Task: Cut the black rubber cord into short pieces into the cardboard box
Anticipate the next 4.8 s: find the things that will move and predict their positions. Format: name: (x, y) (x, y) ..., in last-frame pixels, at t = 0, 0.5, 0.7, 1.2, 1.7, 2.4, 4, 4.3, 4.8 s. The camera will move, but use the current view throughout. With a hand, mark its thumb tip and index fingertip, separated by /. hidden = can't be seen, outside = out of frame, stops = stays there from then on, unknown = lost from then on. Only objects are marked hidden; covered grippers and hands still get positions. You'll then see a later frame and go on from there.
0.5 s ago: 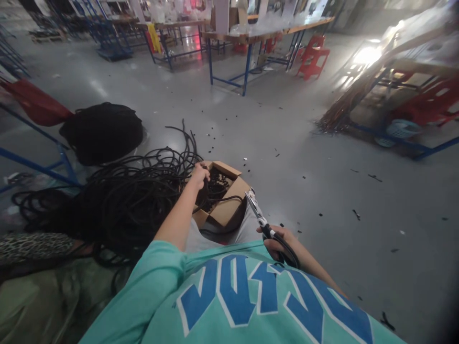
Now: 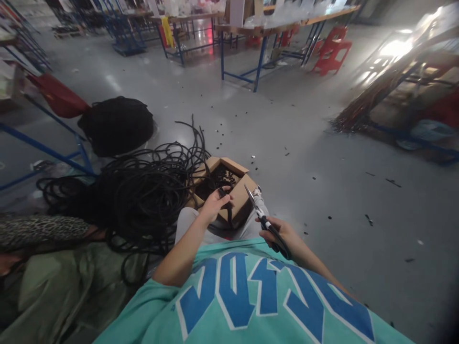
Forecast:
black-handled scissors: (263, 218) (257, 220) (258, 220) (260, 221) (258, 220) (256, 231) hidden (265, 220) (263, 219)
black rubber cord: (224, 196) (234, 199) (238, 203) (240, 202) (241, 203) (235, 216) (219, 174) (227, 187) (237, 198)
left hand: (232, 196)/(228, 190) (241, 205)/(235, 202) (244, 212)/(238, 205) (242, 208)/(242, 203) (244, 209)/(244, 207) (241, 234)/(246, 210) (227, 166)/(222, 157) (232, 181)/(229, 179) (244, 203)/(244, 200)
right hand: (259, 233)/(254, 221) (258, 239)/(248, 214) (259, 237)/(246, 215) (259, 238)/(247, 214) (259, 240)/(245, 223) (259, 255)/(247, 243) unknown

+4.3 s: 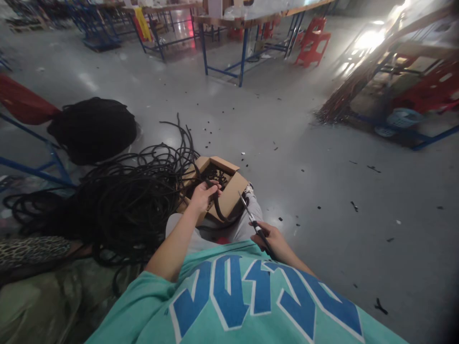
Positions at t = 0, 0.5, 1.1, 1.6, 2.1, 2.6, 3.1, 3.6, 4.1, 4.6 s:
black-handled scissors: (255, 224) (252, 224) (247, 223) (246, 228) (245, 236) (247, 235) (247, 236) (248, 240) (252, 235) (240, 209)
black rubber cord: (214, 192) (224, 205) (225, 209) (225, 212) (217, 226) (219, 228) (220, 228) (217, 232) (222, 230) (214, 200)
left hand: (218, 186)/(216, 183) (231, 210)/(232, 206) (229, 216)/(233, 213) (230, 220)/(228, 194) (223, 237)/(231, 218) (221, 245)/(236, 219) (227, 241)/(238, 219) (221, 246)/(237, 228) (232, 239)/(243, 212) (224, 201)/(223, 200)
right hand: (251, 237)/(245, 224) (258, 244)/(243, 217) (254, 240)/(238, 217) (256, 246)/(237, 235) (253, 260)/(237, 249) (253, 260)/(239, 248) (255, 265)/(239, 247) (254, 268)/(240, 255) (255, 262)/(240, 246) (237, 225)/(230, 208)

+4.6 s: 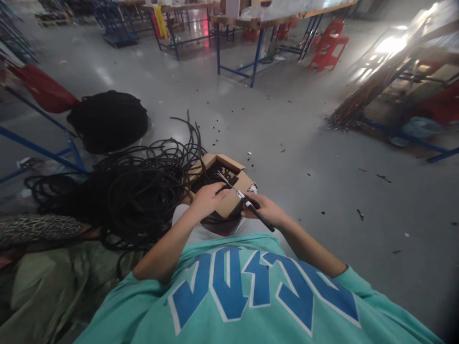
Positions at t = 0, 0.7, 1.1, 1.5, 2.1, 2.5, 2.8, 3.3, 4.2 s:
black-handled scissors: (245, 200) (239, 191) (235, 188) (235, 176) (256, 200) (250, 213) (246, 214) (245, 217) (231, 193)
black rubber cord: (222, 189) (218, 183) (216, 187) (210, 176) (202, 191) (221, 195) (229, 199) (228, 200) (210, 193)
left hand: (231, 191)/(230, 190) (228, 184)/(225, 180) (223, 176)/(221, 183) (214, 163)/(213, 169) (208, 182)/(208, 180) (226, 197)/(221, 195) (233, 203)/(229, 203) (230, 202)/(228, 205) (217, 181)/(215, 187)
right hand: (242, 213)/(235, 198) (238, 205)/(231, 194) (235, 203)/(227, 191) (233, 187)/(231, 181) (252, 210)/(251, 202) (249, 227)/(241, 208) (246, 230)/(237, 209) (247, 231)/(235, 217) (232, 207)/(224, 196)

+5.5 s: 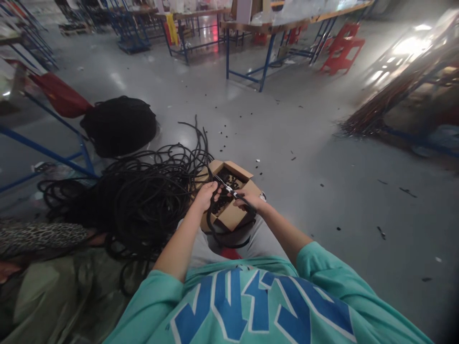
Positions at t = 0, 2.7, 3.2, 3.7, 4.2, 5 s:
black-handled scissors: (232, 192) (260, 236) (261, 243) (259, 242) (257, 239) (249, 239)
black rubber cord: (214, 195) hidden (235, 226) (230, 226) (232, 224) (221, 225)
right hand: (235, 204)/(228, 196) (261, 254)/(250, 225) (263, 263)/(248, 233) (262, 263)/(246, 242) (254, 263)/(241, 232) (251, 263)/(237, 242)

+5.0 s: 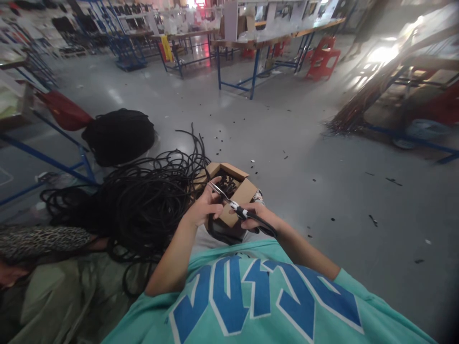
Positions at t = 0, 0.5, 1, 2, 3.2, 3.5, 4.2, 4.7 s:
black-handled scissors: (240, 210) (242, 206) (255, 206) (249, 212) stops
right hand: (242, 227)/(231, 215) (240, 220)/(234, 211) (253, 220)/(247, 211) (247, 228)/(240, 206) (247, 229)/(238, 215) (246, 231)/(237, 214) (246, 231)/(236, 220) (246, 229)/(237, 220)

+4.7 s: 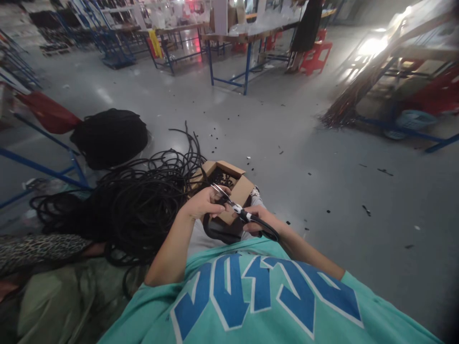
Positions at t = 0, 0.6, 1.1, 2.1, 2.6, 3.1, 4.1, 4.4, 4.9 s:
black-handled scissors: (242, 212) (243, 212) (254, 213) (251, 214) hidden hidden (252, 206) (252, 214) (251, 216)
black rubber cord: (220, 200) (220, 202) (210, 179) (220, 193) (231, 199) (231, 199) (216, 199) (224, 195) (233, 199)
left hand: (227, 210)/(230, 195) (229, 212)/(232, 198) (219, 176)/(218, 169) (227, 196)/(222, 194) (235, 203)/(231, 201) (235, 203)/(231, 201) (221, 188)/(223, 186) (230, 197)/(226, 193) (237, 204)/(232, 202)
right hand: (243, 229)/(233, 219) (242, 229)/(234, 219) (255, 231)/(247, 222) (250, 230)/(241, 211) unknown

